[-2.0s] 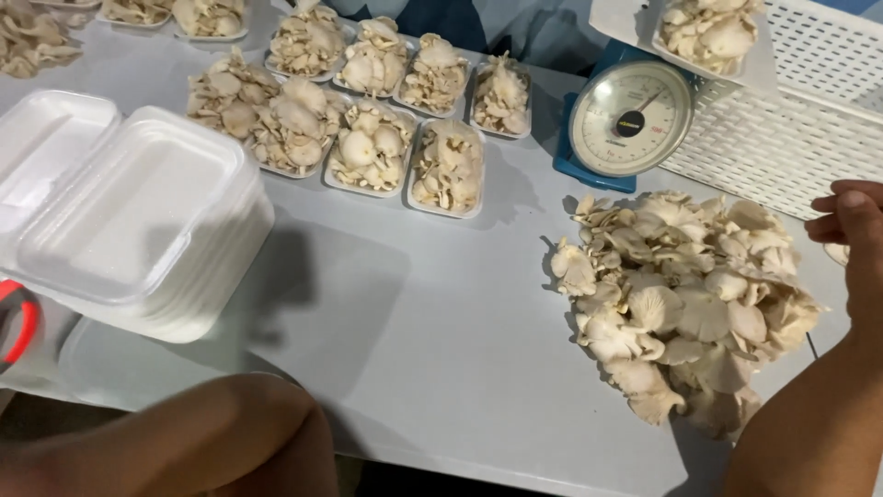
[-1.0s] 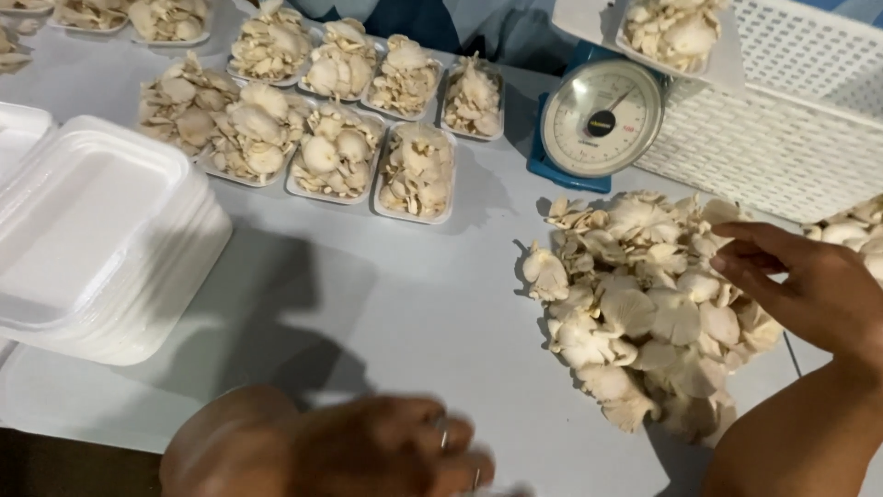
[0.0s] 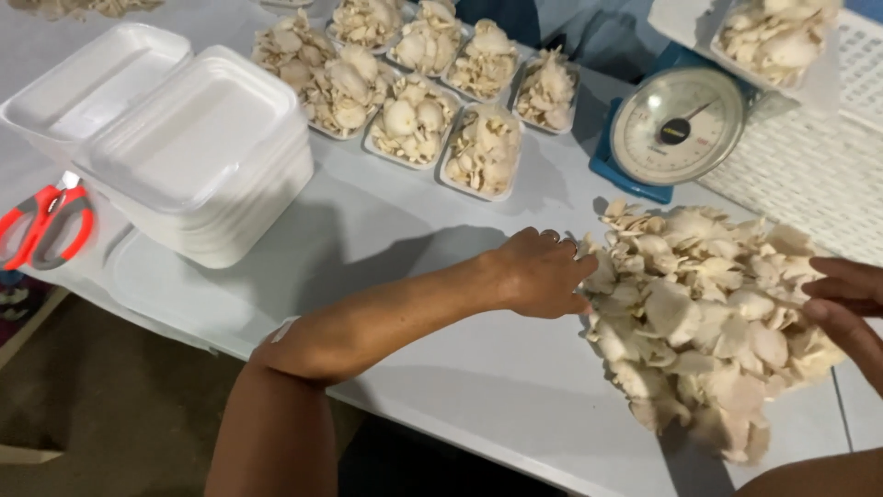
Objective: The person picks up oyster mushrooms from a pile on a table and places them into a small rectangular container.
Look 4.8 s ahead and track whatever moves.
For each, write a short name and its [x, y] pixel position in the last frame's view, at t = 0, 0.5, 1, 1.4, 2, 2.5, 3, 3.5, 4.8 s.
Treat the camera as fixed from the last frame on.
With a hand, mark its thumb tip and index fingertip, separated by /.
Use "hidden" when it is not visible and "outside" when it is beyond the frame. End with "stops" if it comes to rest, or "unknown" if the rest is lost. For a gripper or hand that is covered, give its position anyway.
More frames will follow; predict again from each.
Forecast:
left hand: [592, 304]/[586, 268] [583, 240]/[588, 187] [574, 237]/[569, 192] [602, 250]/[607, 199] [589, 230]/[593, 176] [596, 237]/[604, 184] [588, 215]/[594, 160] [695, 146]/[735, 26] [695, 241]/[746, 148]

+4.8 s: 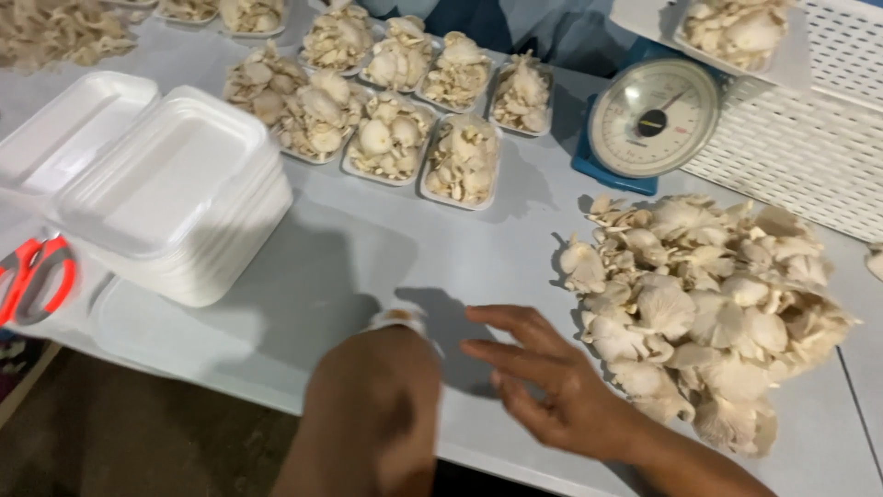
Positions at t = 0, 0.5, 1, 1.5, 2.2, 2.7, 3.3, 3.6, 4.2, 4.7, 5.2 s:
foam tray heaped with oyster mushrooms: [735, 30] [735, 30] [735, 30] [725, 13] [654, 86] [551, 171] [542, 180] stops
left hand: [637, 266]/[679, 166] [609, 322]/[640, 265] [549, 355]/[576, 323] [544, 358]/[572, 329] [546, 394]/[573, 371] [538, 393]/[563, 368] [541, 389]/[564, 366] [540, 386]/[562, 362] [540, 375]/[556, 352] [538, 374]/[557, 349] [557, 330]/[576, 308]
right hand: [501, 373]/[466, 340] [750, 172]/[735, 153] [785, 55]/[777, 64] [747, 79]/[742, 66] [702, 156]/[730, 149] [584, 222]/[591, 203] [571, 219]/[578, 207] [565, 217]/[570, 205] [555, 230]/[562, 211] [558, 235]/[582, 222] [598, 237]/[610, 213]

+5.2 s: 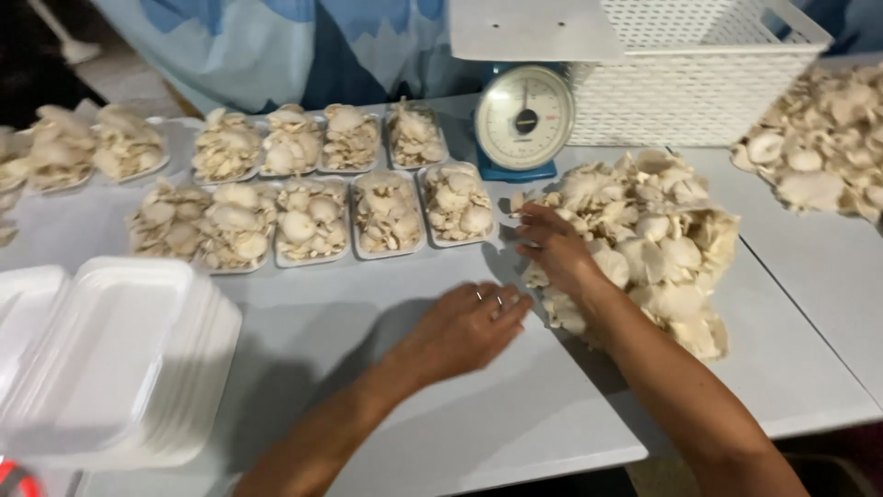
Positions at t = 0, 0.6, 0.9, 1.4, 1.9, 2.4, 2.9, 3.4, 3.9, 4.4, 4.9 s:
shallow white foam container: [97, 356] [97, 356] [97, 356] [124, 330] [89, 288] [461, 345] [491, 353] stops
small cluster of oyster mushroom pieces: hidden hidden hidden hidden hidden hidden hidden hidden [550, 243] [512, 307] [491, 346]
left hand: [522, 324]/[528, 300] [115, 280]/[71, 264] [81, 334]/[52, 341] [32, 329]/[40, 309] [17, 279]/outside [429, 329]/[421, 275] [445, 306]/[426, 285] [457, 292]/[450, 282] [456, 292]/[454, 278] [459, 301]/[462, 292] [465, 289]/[467, 288]
right hand: [526, 228]/[526, 205] [599, 229]/[590, 215] [601, 231]/[588, 221] [597, 232]/[582, 226] [602, 229]/[588, 224] [601, 207]/[591, 201] [572, 231]/[560, 231] [555, 254]/[537, 239] [551, 243]/[537, 240] [515, 300]/[496, 294] [545, 226]/[530, 222]

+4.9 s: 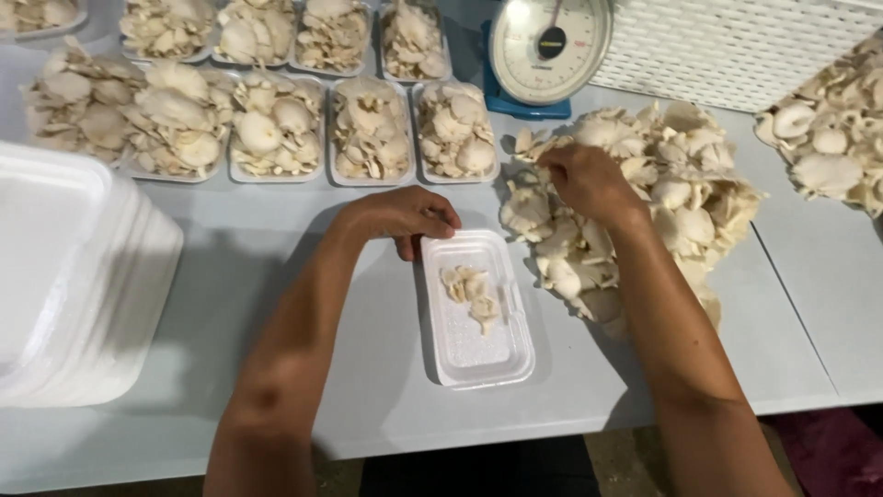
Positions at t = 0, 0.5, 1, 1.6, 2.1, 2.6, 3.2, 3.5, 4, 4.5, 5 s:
small oyster mushroom with thin stem: hidden hidden hidden hidden hidden [573, 171] [461, 272] [452, 268] stops
right hand: [551, 171]/[534, 164] [544, 207]/[517, 183] [545, 188]/[526, 182] [557, 202]/[549, 195] [550, 212]/[548, 205] [584, 171]/[568, 164] [497, 267]/[470, 268] [506, 231]/[478, 225] [572, 215]/[545, 214] [558, 211]/[544, 204] [504, 253]/[486, 259]

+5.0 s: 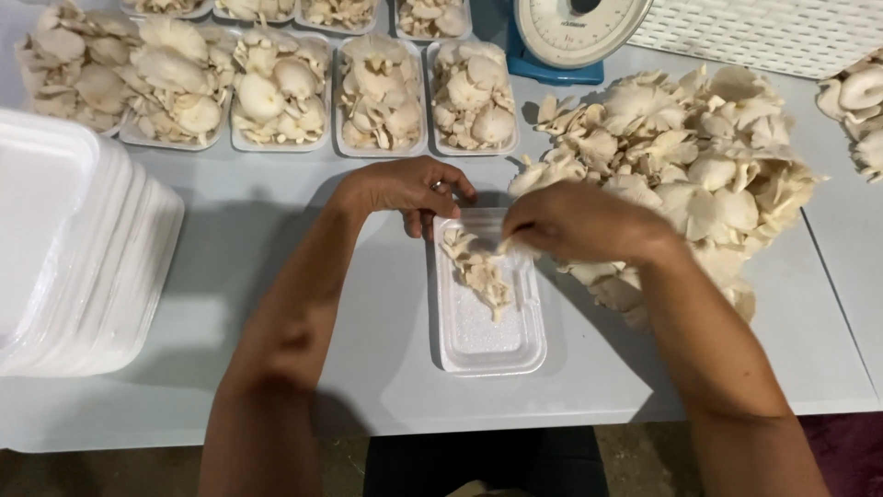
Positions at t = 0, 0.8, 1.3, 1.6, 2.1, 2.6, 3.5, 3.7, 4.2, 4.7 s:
small oyster mushroom piece: [513, 247] [480, 230] [477, 233] [494, 242] [523, 260] stops
small oyster mushroom cap: hidden hidden hidden hidden hidden hidden [565, 163] [580, 155] [505, 258] [499, 257]
left hand: [460, 214]/[472, 203] [457, 220]/[472, 203] [473, 245]/[489, 237] [476, 236]/[476, 238] [468, 205]/[469, 200] [456, 220]/[472, 228] [469, 223]/[480, 210] [466, 227]/[481, 210] stops
right hand: [520, 233]/[501, 239] [501, 219]/[487, 217] [520, 199]/[506, 194] [525, 192]/[512, 188] [576, 180]/[561, 167] [666, 170]/[643, 173] [577, 170]/[568, 165] [606, 155]/[595, 151] [534, 253]/[519, 258] [547, 213]/[526, 209]

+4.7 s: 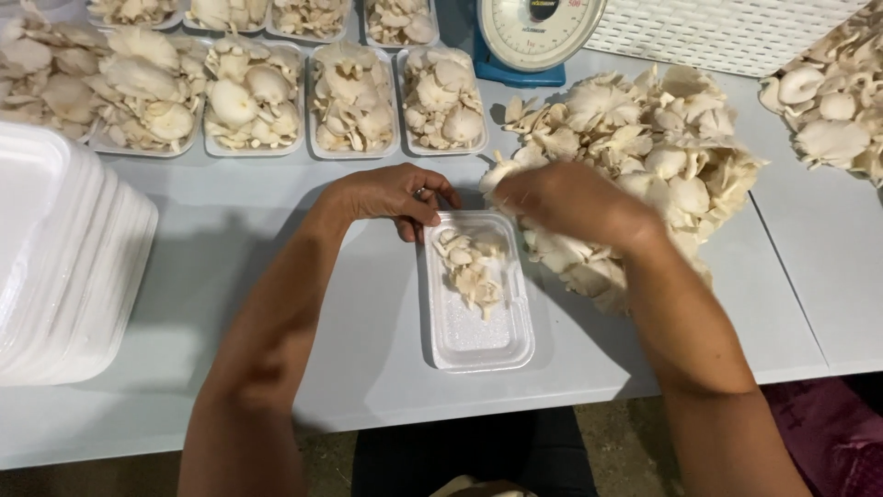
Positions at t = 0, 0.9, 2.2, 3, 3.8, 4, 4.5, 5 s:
right hand: [514, 203]/[495, 202] [563, 155]/[559, 141] [549, 161]/[529, 144] [486, 243]/[468, 245] [493, 239]/[459, 234] [473, 262]/[447, 260] [463, 253]/[450, 249] [592, 115]/[578, 109]

